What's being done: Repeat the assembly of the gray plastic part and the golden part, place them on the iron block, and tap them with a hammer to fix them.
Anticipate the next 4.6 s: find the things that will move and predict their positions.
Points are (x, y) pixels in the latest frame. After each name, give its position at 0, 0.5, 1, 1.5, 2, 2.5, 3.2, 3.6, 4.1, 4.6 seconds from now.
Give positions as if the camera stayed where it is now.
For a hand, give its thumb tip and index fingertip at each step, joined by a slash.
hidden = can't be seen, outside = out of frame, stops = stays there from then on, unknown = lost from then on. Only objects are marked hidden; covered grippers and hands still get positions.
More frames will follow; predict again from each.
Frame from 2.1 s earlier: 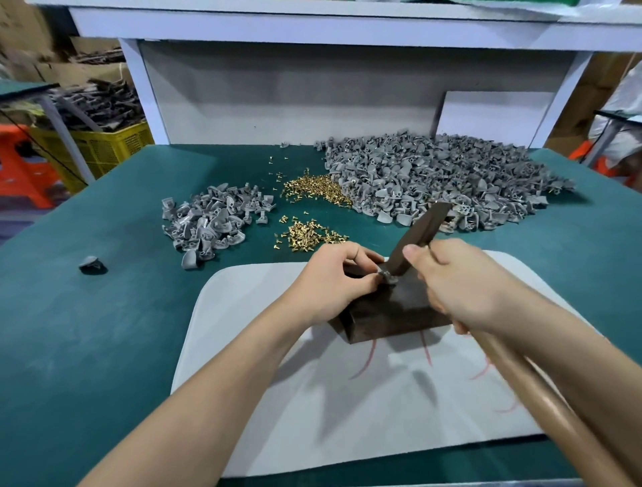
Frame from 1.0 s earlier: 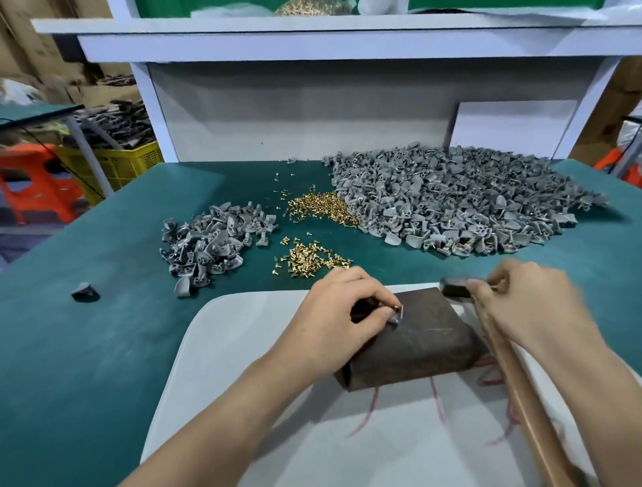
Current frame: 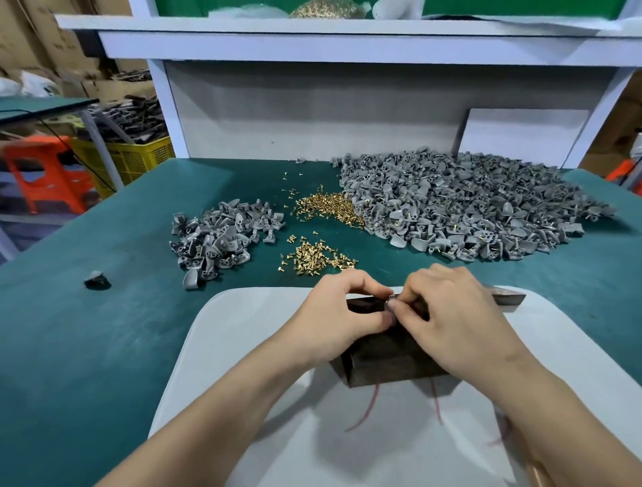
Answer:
gray plastic clip: (391, 304) (390, 299) (389, 296) (386, 291) (391, 296) (392, 295) (391, 295) (389, 295) (384, 290) (386, 289)
left hand: (396, 315)/(392, 302) (398, 317)/(394, 304) (393, 310)/(388, 297) (376, 293)/(382, 276) (386, 297)/(394, 288) (390, 302)/(393, 290) (386, 303)/(395, 290) (388, 304)/(394, 292) (381, 292)/(383, 280) (385, 300)/(388, 280)
right hand: (383, 297)/(406, 311) (379, 282)/(391, 289) (378, 290)/(387, 297) (385, 282)/(386, 291) (384, 299)/(385, 300) (383, 296)/(395, 304) (384, 295)/(403, 305) (385, 295)/(399, 305) (384, 297)/(387, 299) (387, 293)/(392, 299)

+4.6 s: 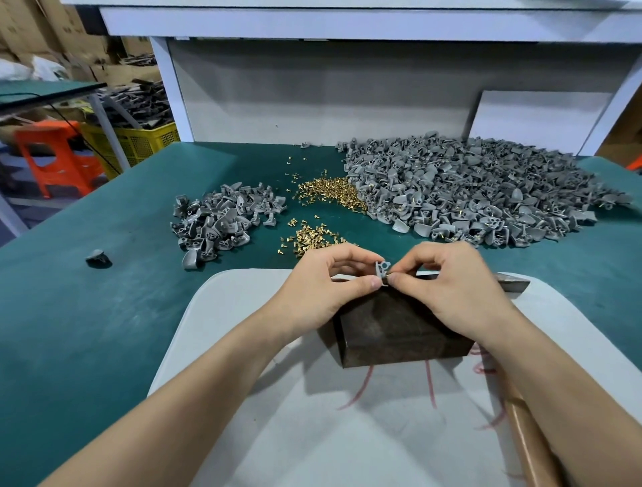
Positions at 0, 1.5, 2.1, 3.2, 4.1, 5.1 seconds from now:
wooden-handled hammer: (510, 387) (510, 387) (510, 387) (569, 425) (554, 411) (556, 403)
gray plastic clip: (383, 271) (383, 275) (386, 279) (396, 296) (401, 299) (402, 299)
small golden rivet: (387, 275) (390, 275) hidden (398, 293) (400, 296) (402, 297)
left hand: (383, 282)/(386, 262) (382, 289)/(388, 263) (385, 289)/(392, 262) (384, 295)/(388, 291) (388, 299)/(379, 299) (392, 304)/(383, 305)
right hand: (384, 276)/(389, 281) (390, 278)/(392, 282) (388, 281)/(397, 287) (432, 269)/(438, 283) (435, 266)/(472, 284) (433, 265)/(468, 297)

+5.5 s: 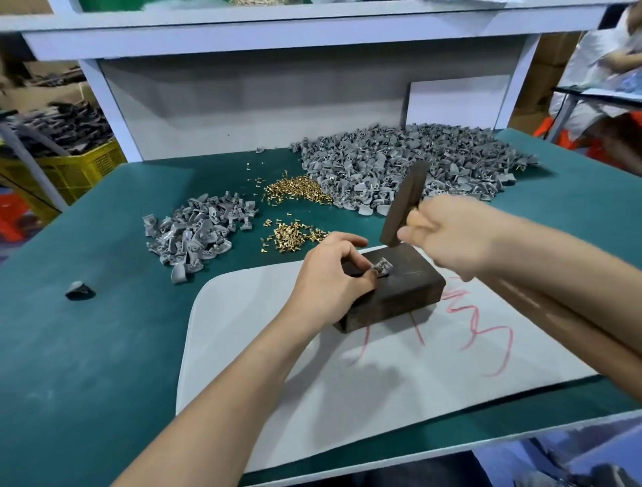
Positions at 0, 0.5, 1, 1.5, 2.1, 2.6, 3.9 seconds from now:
wooden-handled hammer: (507, 292) (504, 279) (473, 315) (483, 320) (475, 320) stops
right hand: (397, 227)/(428, 247) (402, 208)/(431, 217) (388, 260)/(397, 269) (423, 252)/(458, 256) (377, 265)/(379, 268) (373, 260)/(373, 261) (393, 257)/(389, 258)

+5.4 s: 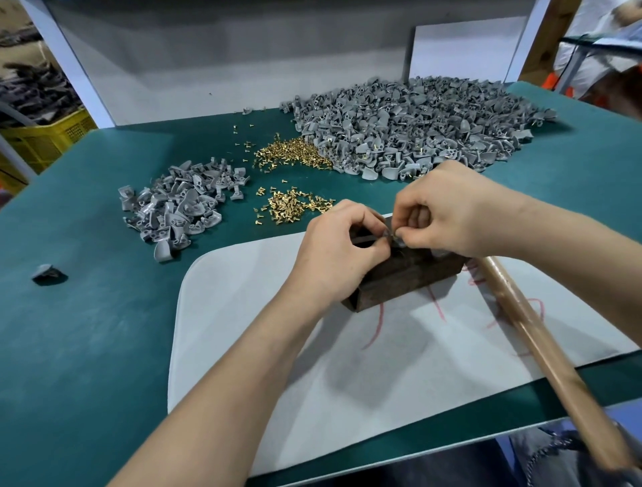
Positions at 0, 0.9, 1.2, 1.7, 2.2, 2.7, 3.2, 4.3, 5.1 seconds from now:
wooden-handled hammer: (510, 297) (547, 267) (579, 258) (572, 313) (567, 305) (582, 295) (596, 266) (519, 269) (519, 269)
gray plastic clip: (395, 239) (398, 238) (393, 236) (395, 238) (396, 237) (394, 238) (395, 230) (392, 231) (380, 228)
right hand: (399, 234)/(397, 236) (454, 220)/(475, 228) (453, 171)/(460, 198) (419, 207)/(439, 204) (416, 204)/(419, 190) (423, 197)/(423, 182) (455, 157)/(472, 167) (403, 216)/(409, 224) (378, 213)/(372, 216)

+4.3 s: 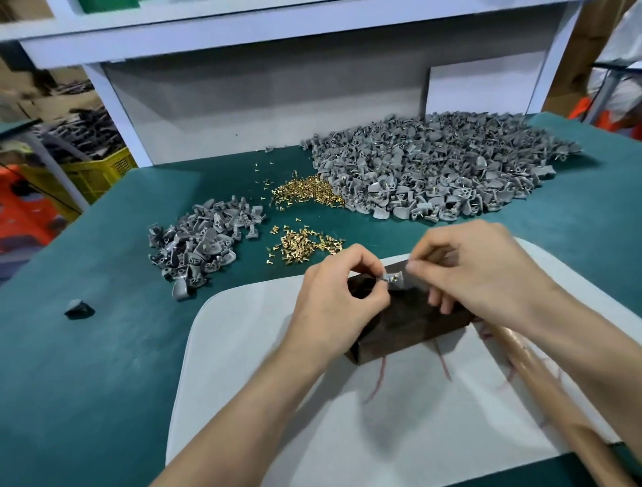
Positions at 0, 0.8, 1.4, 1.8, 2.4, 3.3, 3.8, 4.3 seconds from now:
wooden-handled hammer: (517, 349) (517, 349) (517, 349) (517, 349) (517, 349) (562, 315) (551, 359) (565, 304)
left hand: (383, 282)/(383, 278) (380, 282)/(382, 278) (381, 284)/(380, 281) (387, 284)/(381, 289) (389, 284)/(377, 292) (384, 285)/(388, 284) stops
right hand: (407, 264)/(411, 275) (380, 261)/(376, 262) (385, 269)/(386, 277) (395, 268)/(392, 279) (400, 266)/(394, 276) (467, 275)/(473, 273) (413, 256)/(441, 268) (432, 191)/(457, 214)

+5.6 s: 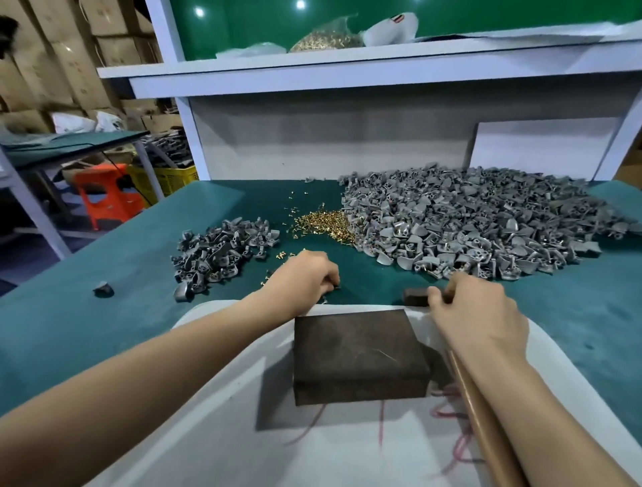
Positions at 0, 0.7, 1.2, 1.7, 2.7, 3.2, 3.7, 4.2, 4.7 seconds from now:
gray plastic clip: hidden hidden (342, 293) (355, 326) (350, 340) (350, 340) (350, 340) (350, 327) (350, 308)
small golden rivet: hidden hidden hidden hidden (350, 299) (352, 302) (353, 311) (360, 331) (364, 307)
left hand: (331, 281)/(336, 280) (220, 268)/(230, 273) (342, 281)/(342, 281) (334, 292)/(331, 285) (350, 307)/(350, 298) (349, 303)/(349, 300) (345, 300)/(332, 286) (352, 331)/(353, 316) (347, 310)/(358, 292)
right hand: (432, 280)/(446, 289) (434, 287)/(447, 299) (371, 282)/(377, 282) (357, 319)/(348, 323) (351, 298)/(347, 297) (348, 308)/(353, 290) (351, 304)/(343, 300) (359, 333)/(361, 336) (361, 300)/(358, 307)

